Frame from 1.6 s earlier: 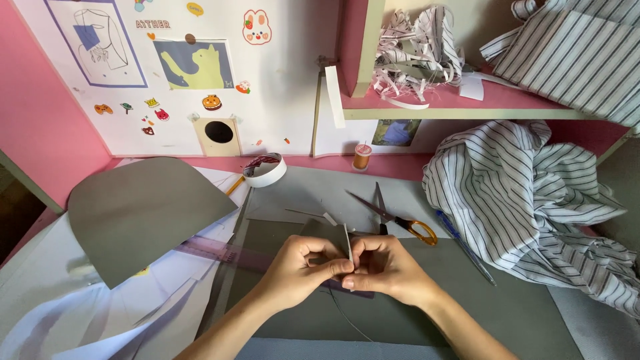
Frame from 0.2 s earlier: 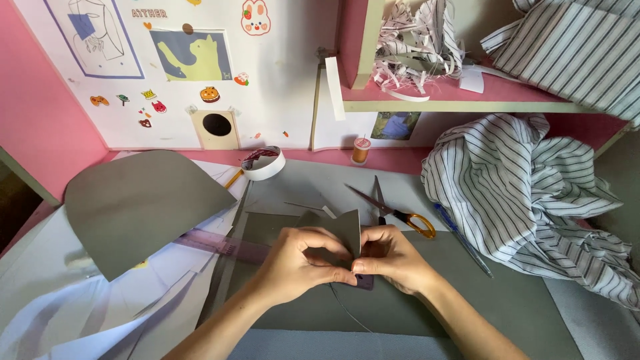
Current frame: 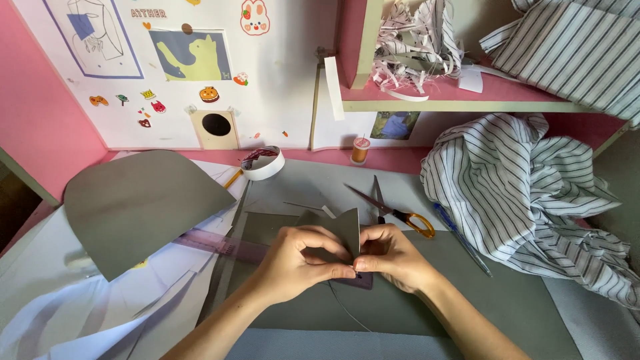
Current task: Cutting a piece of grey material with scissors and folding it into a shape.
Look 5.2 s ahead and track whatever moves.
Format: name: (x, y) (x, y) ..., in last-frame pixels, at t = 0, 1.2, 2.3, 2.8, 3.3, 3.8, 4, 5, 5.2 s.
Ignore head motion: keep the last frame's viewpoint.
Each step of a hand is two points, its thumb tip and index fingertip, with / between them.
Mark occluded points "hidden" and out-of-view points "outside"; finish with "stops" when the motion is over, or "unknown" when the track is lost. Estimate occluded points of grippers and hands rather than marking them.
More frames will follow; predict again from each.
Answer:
grey material strip with pale backing: (342, 234) (336, 221) (325, 230) (348, 294) (324, 306) (319, 301) (319, 308) (324, 309) (325, 308)
left hand: (354, 273)/(351, 264) (276, 189)/(265, 173) (252, 167)/(254, 168) (343, 237)/(346, 232) (346, 246)/(346, 247) (339, 232)/(345, 234) (343, 242)/(344, 241) (325, 244)/(331, 251) (331, 245)/(330, 253)
right hand: (353, 266)/(361, 259) (427, 209)/(425, 196) (461, 193)/(447, 199) (358, 244)/(354, 234) (337, 255)/(336, 251) (344, 250)/(341, 242) (340, 253)/(336, 245) (336, 253)/(332, 253) (334, 253)/(331, 254)

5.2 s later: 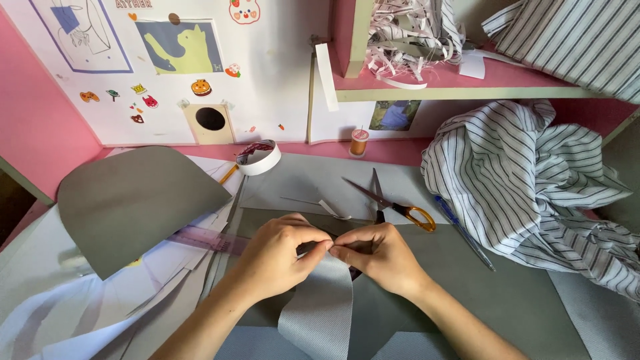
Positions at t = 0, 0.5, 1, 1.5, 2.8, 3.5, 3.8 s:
grey material strip with pale backing: (320, 308) (319, 307) (319, 303) (312, 314) (328, 279) (355, 258) (362, 254)
left hand: (326, 243)/(325, 251) (324, 241)/(327, 241) (324, 231)/(329, 229) (321, 236)/(313, 250) (260, 184)/(261, 186) (312, 215)/(310, 205) (327, 239)/(324, 221)
right hand: (330, 251)/(326, 252) (334, 248)/(328, 247) (342, 240)/(333, 233) (333, 251)/(326, 247) (361, 213)/(365, 215) (402, 187)/(398, 188) (409, 182)/(404, 184)

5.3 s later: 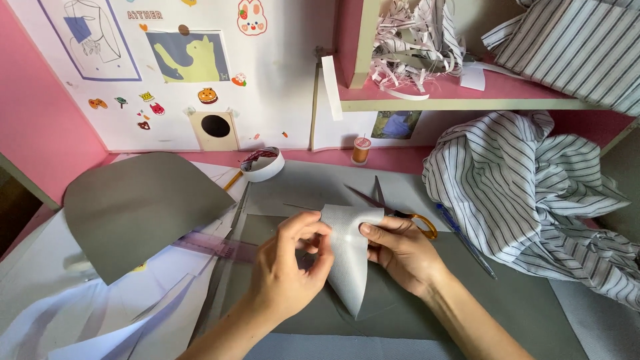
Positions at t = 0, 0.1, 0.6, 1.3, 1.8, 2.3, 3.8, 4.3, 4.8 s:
grey material strip with pale backing: (349, 255) (345, 238) (351, 214) (352, 216) (360, 214) (357, 216) (347, 235) (371, 240) (372, 243)
small piece of translucent tape: hidden hidden hidden hidden hidden hidden (318, 214) (300, 200) (311, 212)
left hand: (326, 238)/(316, 219) (326, 246)/(318, 218) (344, 251)/(322, 212) (341, 250)/(326, 218) (339, 249)/(328, 226) (328, 245)/(307, 237) (307, 215)/(288, 195) (299, 206)/(295, 192) (309, 218)/(314, 204)
right hand: (364, 229)/(354, 222) (361, 229)/(359, 232) (355, 245)/(349, 241) (351, 248)/(350, 244) (351, 244)/(351, 243) (343, 244)/(340, 237) (369, 222)/(376, 233) (398, 211)/(396, 211) (398, 213)/(396, 212)

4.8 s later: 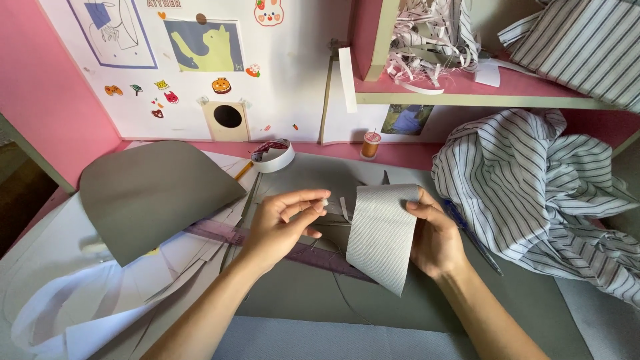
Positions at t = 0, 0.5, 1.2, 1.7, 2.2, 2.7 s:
left hand: (322, 209)/(327, 195) (323, 210)/(332, 194) (322, 206)/(319, 195) (329, 211)/(326, 206) (330, 220)/(326, 207) (324, 216)/(330, 203)
right hand: (410, 207)/(407, 205) (405, 206)/(402, 205) (396, 208)/(391, 199) stops

